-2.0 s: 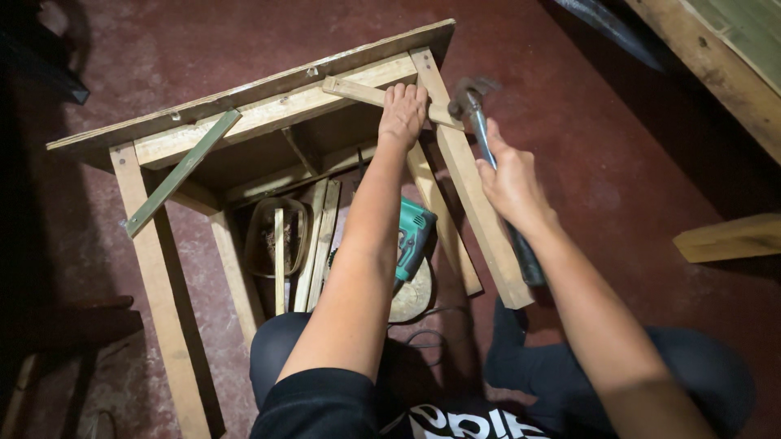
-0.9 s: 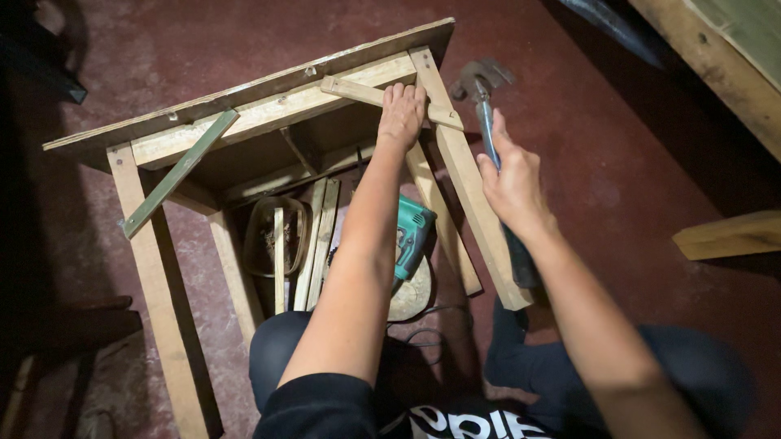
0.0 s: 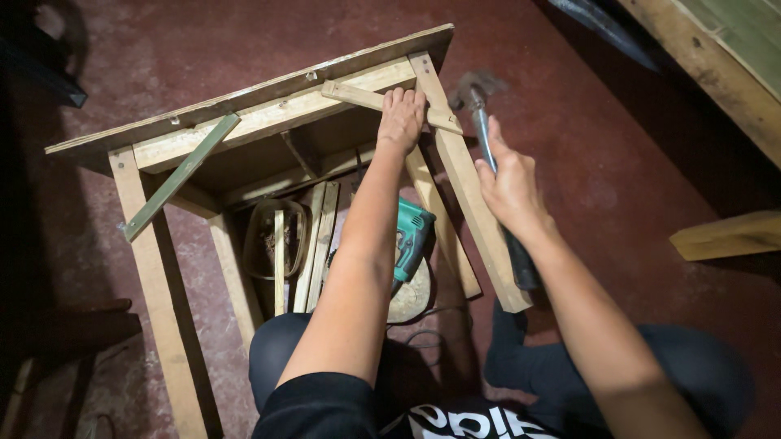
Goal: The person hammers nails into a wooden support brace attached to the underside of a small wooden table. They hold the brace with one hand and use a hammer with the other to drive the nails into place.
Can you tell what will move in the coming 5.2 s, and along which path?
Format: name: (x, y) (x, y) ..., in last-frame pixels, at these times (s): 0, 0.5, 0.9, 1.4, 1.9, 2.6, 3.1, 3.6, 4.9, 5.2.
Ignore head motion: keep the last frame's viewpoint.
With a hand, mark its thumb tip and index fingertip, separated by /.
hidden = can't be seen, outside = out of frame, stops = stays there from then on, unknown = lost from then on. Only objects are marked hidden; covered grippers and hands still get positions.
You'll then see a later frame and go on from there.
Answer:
right hand: (481, 160)/(495, 115) (475, 168)/(485, 125) (477, 174)/(492, 125) (480, 167)/(489, 117) (485, 167)/(495, 117) (480, 162)/(483, 111) (483, 167)/(490, 120) (481, 143)/(497, 90) (482, 157)/(493, 107) (486, 157)/(494, 108)

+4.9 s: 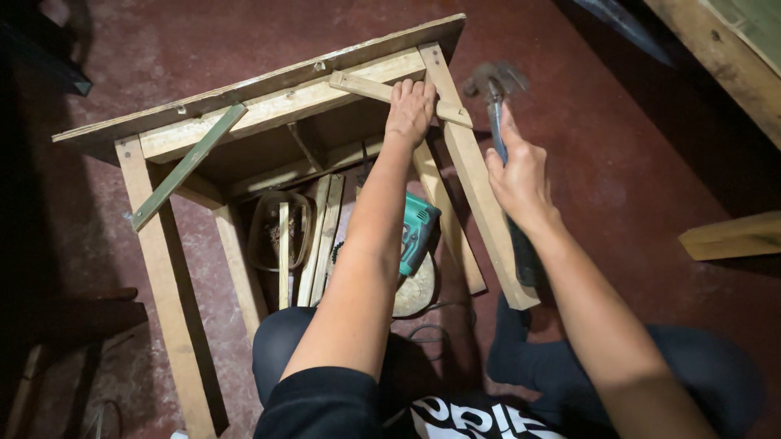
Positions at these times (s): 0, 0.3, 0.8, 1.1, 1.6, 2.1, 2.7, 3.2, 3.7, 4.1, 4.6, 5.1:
claw hammer with dark handle: (509, 176) (512, 178) (514, 176) (510, 179) (509, 182) (505, 186) (505, 181) (516, 158) (505, 179) (504, 178) (510, 170) (507, 179)
right hand: (494, 152)/(506, 100) (497, 152)/(507, 101) (500, 152)/(516, 100) (498, 159)/(511, 108) (495, 161)/(504, 111) (490, 161)/(495, 107) (491, 157)/(500, 106) (499, 134)/(526, 79) (494, 158)/(502, 106) (488, 151)/(497, 94) (495, 148)/(509, 99) (493, 151)/(500, 99)

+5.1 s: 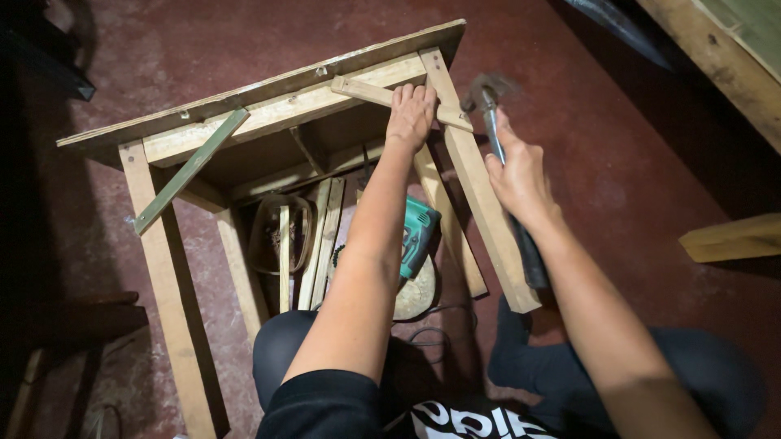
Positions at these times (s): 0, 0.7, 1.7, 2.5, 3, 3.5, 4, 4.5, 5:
claw hammer with dark handle: (508, 182) (505, 185) (506, 185) (512, 175) (510, 182) (505, 185) (517, 160) (507, 182) (505, 184)
right hand: (493, 154)/(500, 103) (489, 157)/(495, 110) (491, 161)/(499, 113) (495, 150)/(512, 97) (496, 156)/(505, 104) (492, 160)/(501, 116) (502, 135)/(525, 81) (495, 155)/(506, 107) (487, 154)/(498, 106)

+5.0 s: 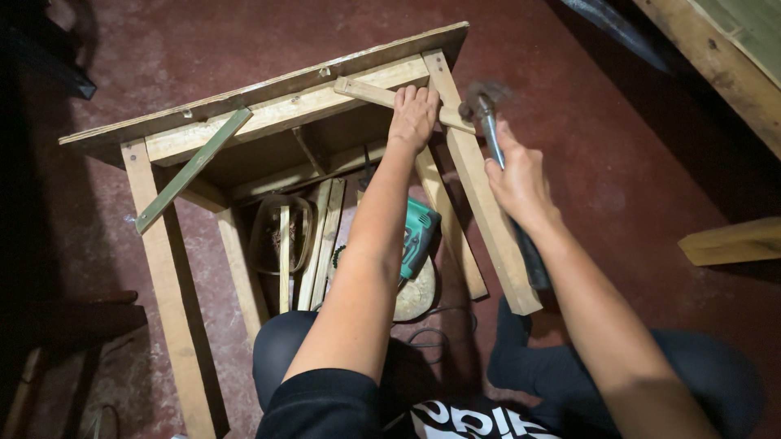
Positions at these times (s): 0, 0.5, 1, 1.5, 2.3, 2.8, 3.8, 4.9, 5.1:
claw hammer with dark handle: (506, 185) (511, 183) (526, 149) (510, 182) (508, 184) stops
left hand: (428, 107)/(432, 100) (429, 108)/(432, 100) (430, 107)/(434, 101) (431, 106)/(434, 94) (430, 107)/(432, 102) (430, 108)/(433, 100) (446, 135)/(432, 95) (431, 110)/(433, 99) (434, 107)/(435, 101)
right hand: (489, 155)/(501, 107) (492, 158)/(501, 110) (514, 132)/(545, 80) (493, 149)/(504, 102) (492, 157)/(500, 110) (494, 165)/(499, 121) (497, 169)/(510, 120) (500, 163)/(505, 137) (497, 149)/(514, 116)

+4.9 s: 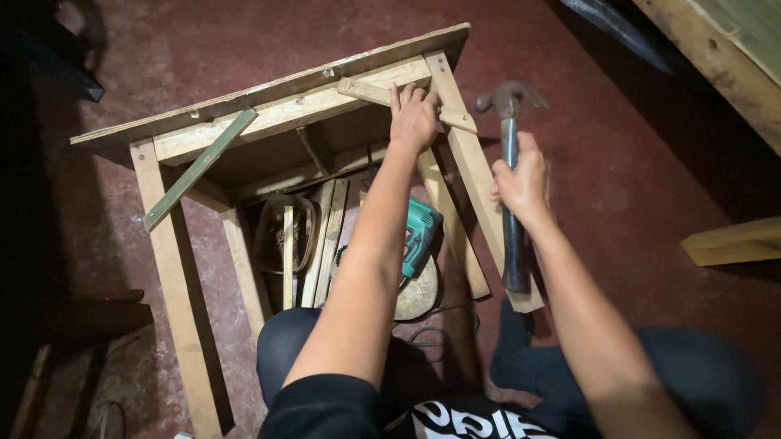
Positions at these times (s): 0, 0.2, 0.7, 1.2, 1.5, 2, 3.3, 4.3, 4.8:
claw hammer with dark handle: (511, 187) (515, 186) (520, 183) (504, 190) (493, 193) (487, 190) stops
left hand: (433, 110)/(435, 100) (436, 108)/(438, 102) (445, 123)/(433, 117) (474, 133)/(461, 128) (470, 135)/(461, 131) (429, 126)/(431, 133) (471, 134)/(461, 132) (408, 129)/(401, 108) (471, 129)/(464, 124)
right hand: (502, 163)/(507, 137) (498, 149)/(515, 116) (499, 150)/(512, 107) (497, 151)/(523, 117) (490, 156)/(521, 126) stops

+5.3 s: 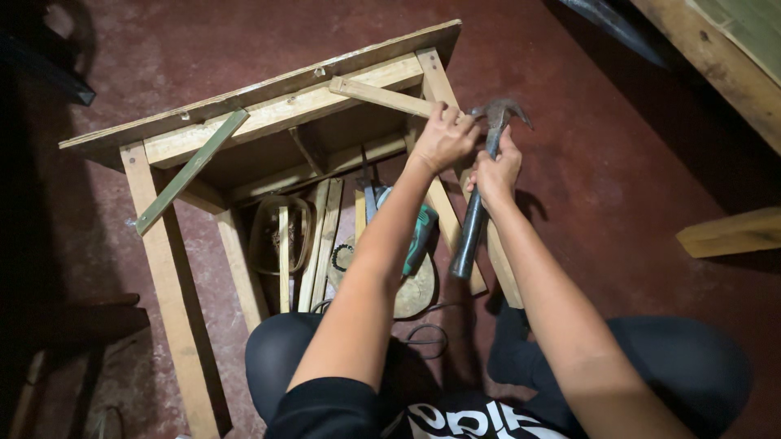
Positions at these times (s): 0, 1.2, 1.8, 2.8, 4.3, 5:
claw hammer with dark handle: (481, 188) (481, 188) (481, 188) (482, 187) (494, 187) (502, 183)
left hand: (469, 135)/(468, 130) (419, 116)/(414, 120) (399, 119)/(382, 112) (377, 118)/(356, 109) (419, 105)/(415, 91) (416, 107)/(416, 98)
right hand: (481, 156)/(506, 121) (480, 157)/(509, 124) (480, 155)/(508, 122) (481, 155)/(506, 121) (483, 147)/(496, 118) (478, 141)/(487, 105)

